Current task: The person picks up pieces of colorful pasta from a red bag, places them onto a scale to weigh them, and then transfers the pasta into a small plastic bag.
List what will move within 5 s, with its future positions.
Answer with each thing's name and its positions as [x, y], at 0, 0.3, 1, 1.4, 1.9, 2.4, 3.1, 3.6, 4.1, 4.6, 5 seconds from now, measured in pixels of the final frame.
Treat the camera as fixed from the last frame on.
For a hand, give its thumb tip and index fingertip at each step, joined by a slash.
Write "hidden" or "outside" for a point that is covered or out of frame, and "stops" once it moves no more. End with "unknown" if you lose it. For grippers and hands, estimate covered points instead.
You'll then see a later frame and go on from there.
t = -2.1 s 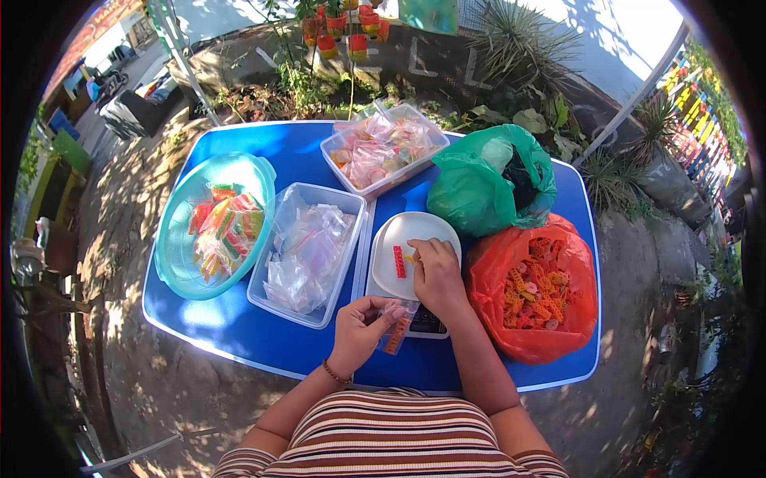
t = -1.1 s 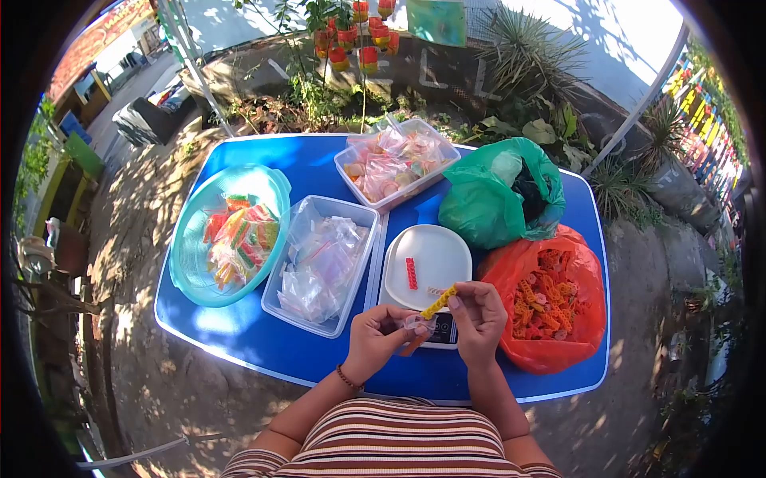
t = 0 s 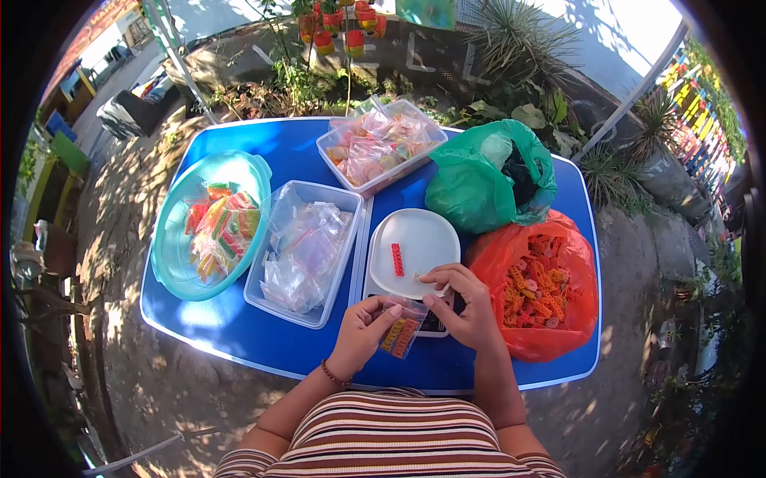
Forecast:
small clear zip bag: [402, 330] [401, 327] [410, 323] [404, 329] [391, 314] [392, 320] [407, 313] [397, 316] [399, 313] [412, 325] [413, 328]
yellow pasta piece: [393, 335] [398, 334] [401, 334] [404, 334] [388, 320] [390, 325] [404, 320] [395, 323] [396, 320] hidden hidden
beige pasta piece: [421, 277] [425, 279] [426, 290] [393, 335] [379, 320] [379, 329] hidden hidden hidden hidden hidden
red pasta piece: [397, 259] [397, 259] [397, 259] [397, 259] [397, 259] [401, 265] [427, 356] [427, 356] [421, 354] [430, 299] [426, 303]
left hand: [396, 308]/[406, 304] [398, 311]/[404, 303] [407, 317]/[407, 304] [401, 309]/[406, 300] [381, 295]/[387, 291] [391, 300]/[390, 296] [409, 298]/[403, 293] [400, 300]/[393, 296] [403, 297]/[395, 291] [416, 321]/[411, 308] [410, 307]/[421, 304]
right hand: [429, 291]/[425, 282] [438, 282]/[433, 269] [427, 294]/[440, 276] [408, 311]/[406, 303] [404, 260]/[403, 245] [414, 263]/[409, 248] [418, 274]/[416, 261] [439, 374]/[437, 360] [423, 363]/[415, 350] [435, 298]/[445, 282] [428, 305]/[435, 297]

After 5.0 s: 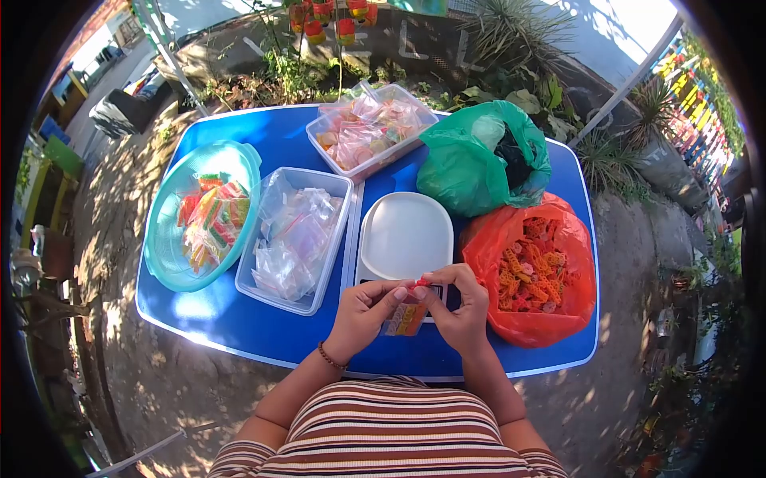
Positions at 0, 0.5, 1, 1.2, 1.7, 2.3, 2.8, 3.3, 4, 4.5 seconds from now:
small clear zip bag: [405, 313] [404, 317] [415, 305] [413, 304] [414, 306] [400, 303] [226, 238] hidden hidden hidden
left hand: [402, 291]/[413, 288] [398, 290]/[410, 286] [405, 299]/[404, 293] [405, 301]/[406, 296] [403, 305]/[403, 300] [387, 310]/[395, 298] [242, 278]/[232, 265] [313, 294]/[308, 270] [478, 297]/[488, 290] [469, 290]/[471, 292]
right hand: [420, 289]/[427, 280] [420, 303]/[429, 294] [432, 305]/[436, 302] [426, 302]/[428, 302] [429, 303]/[437, 300] [409, 305]/[413, 299] [261, 274]/[242, 256] [355, 307]/[344, 291] [533, 285]/[532, 277] [546, 285]/[541, 281]

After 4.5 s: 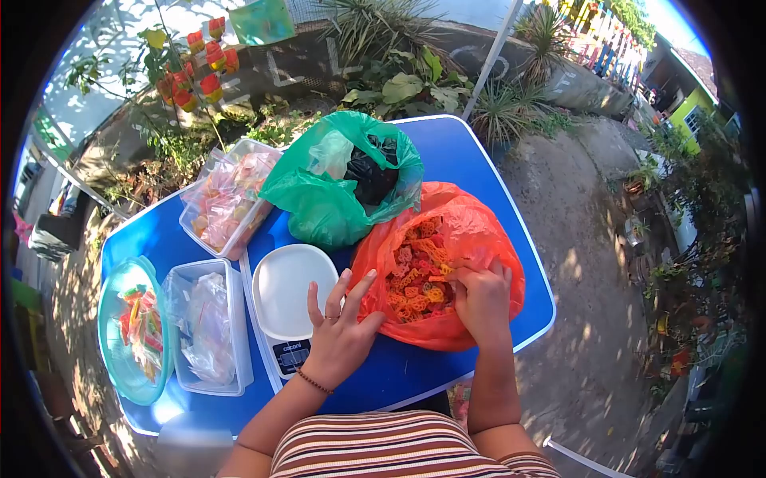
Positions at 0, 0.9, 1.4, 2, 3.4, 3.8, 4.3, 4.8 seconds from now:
yellow pasta piece: [440, 278] [446, 270] [439, 271] [431, 272] [306, 290] stops
left hand: [373, 322]/[373, 325] [374, 327]/[375, 320] [374, 332]/[379, 325] [367, 346]/[369, 336] [329, 350]/[329, 336] [329, 351]/[327, 337] [365, 357]/[372, 333] [320, 336]/[316, 314]
right hand: [459, 283]/[452, 280] [449, 284]/[442, 268] [430, 278]/[426, 260] [435, 285]/[438, 274] [460, 278]/[462, 266] [436, 282]/[438, 272] [430, 284]/[431, 275] [355, 318]/[358, 309]

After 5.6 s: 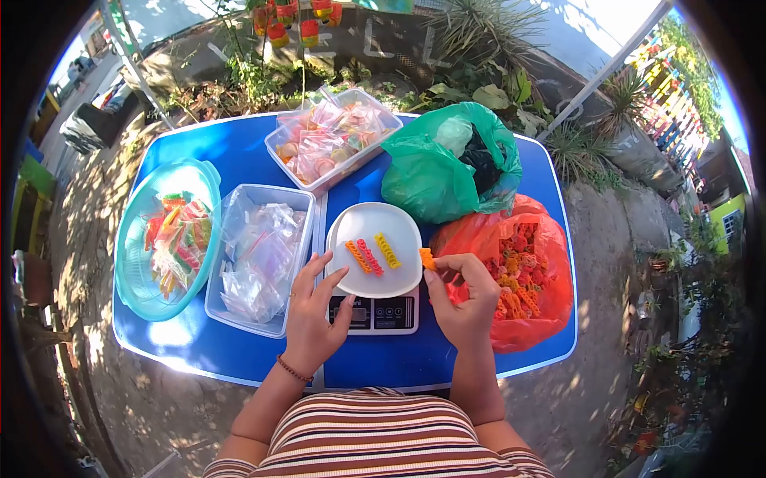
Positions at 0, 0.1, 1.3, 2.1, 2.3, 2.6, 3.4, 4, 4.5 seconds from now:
short orange pasta piece: [427, 258] [456, 263] hidden hidden hidden hidden hidden hidden hidden
left hand: [347, 301]/[346, 272] [353, 302]/[353, 273] [461, 333]/[474, 313] [451, 320]/[454, 321] [449, 321]/[451, 321] [453, 321]/[465, 277] [475, 297]/[455, 235] [475, 294]/[463, 234] [451, 308]/[449, 258]
right hand: [433, 273]/[440, 265] [457, 276]/[464, 271] [508, 286]/[515, 265] [499, 262]/[494, 258] [501, 277]/[497, 269] [516, 249]/[519, 236] [509, 295]/[503, 282] [500, 234]/[498, 222] [500, 270]/[510, 254]

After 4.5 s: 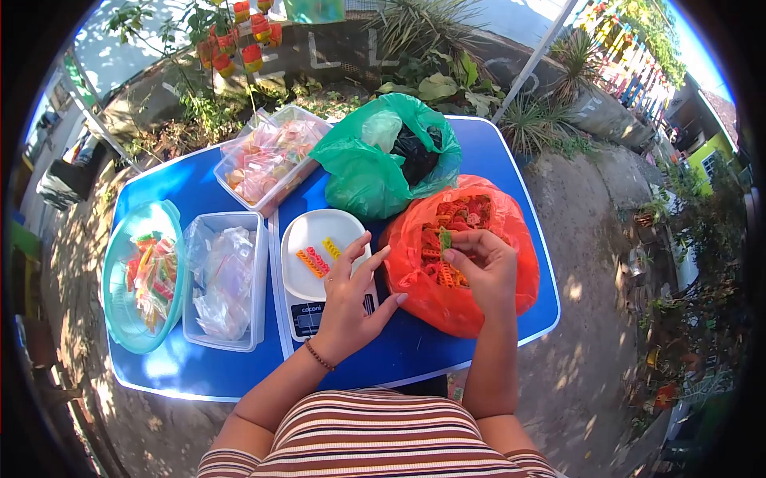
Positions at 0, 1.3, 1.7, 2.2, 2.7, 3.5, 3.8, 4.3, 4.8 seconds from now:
small clear zip bag: hidden hidden hidden hidden [214, 282] [311, 336] [310, 340] [313, 343] [314, 327]
yellow pasta piece: [332, 249] [332, 249] [332, 249] [332, 249] [332, 249] [332, 249] [332, 249] [332, 249] [332, 286]
green pasta piece: [445, 240] [322, 256] stops
left hand: [399, 298]/[385, 249] [324, 334]/[316, 304] [299, 330]/[297, 310] [242, 295]/[241, 287] [221, 286]/[210, 278] [310, 321]/[320, 308] [305, 324]/[313, 316] [307, 319]/[318, 314] [319, 324]/[314, 312]
right hand: [446, 251]/[454, 233] [348, 311]/[343, 301] [341, 315]/[336, 305] [301, 332]/[295, 325] [304, 329]/[297, 322] [319, 319]/[319, 309] [349, 275]/[350, 272] [371, 250]/[371, 243] [351, 288]/[349, 280]

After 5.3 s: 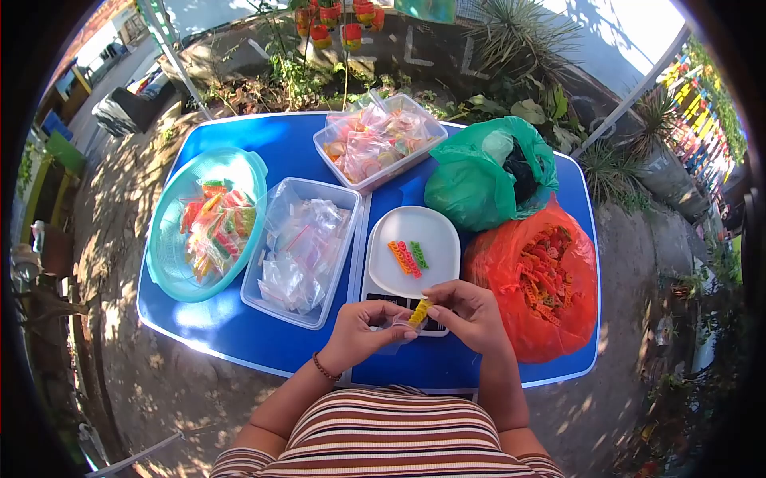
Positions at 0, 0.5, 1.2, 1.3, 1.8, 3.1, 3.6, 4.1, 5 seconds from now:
yellow pasta piece: [420, 313] [399, 333] [405, 334] [399, 335] hidden [399, 334] [391, 331] [404, 339] [402, 331]
long orange pasta piece: [397, 258] [397, 258] [397, 258] [397, 258] [397, 258] [394, 267] [414, 291] [404, 307] [392, 328]
pink pasta piece: [408, 259] [408, 259] [408, 259] [410, 259] [427, 303] [386, 331] [377, 333] [392, 338] [382, 332]
left hand: [409, 334]/[407, 317] [404, 320]/[409, 314] [404, 326]/[408, 313] [398, 322]/[402, 309] [396, 323]/[398, 302] [387, 299]/[402, 295] [390, 310]/[392, 296] [398, 314]/[404, 302] [391, 303]/[400, 302]
right hand: [430, 311]/[427, 297] [419, 330]/[419, 318] [421, 279]/[423, 267] [421, 276]/[423, 266] [453, 299]/[446, 291] [417, 269]/[413, 261] [436, 284]/[432, 276] [409, 305]/[405, 302] [428, 276]/[421, 273]

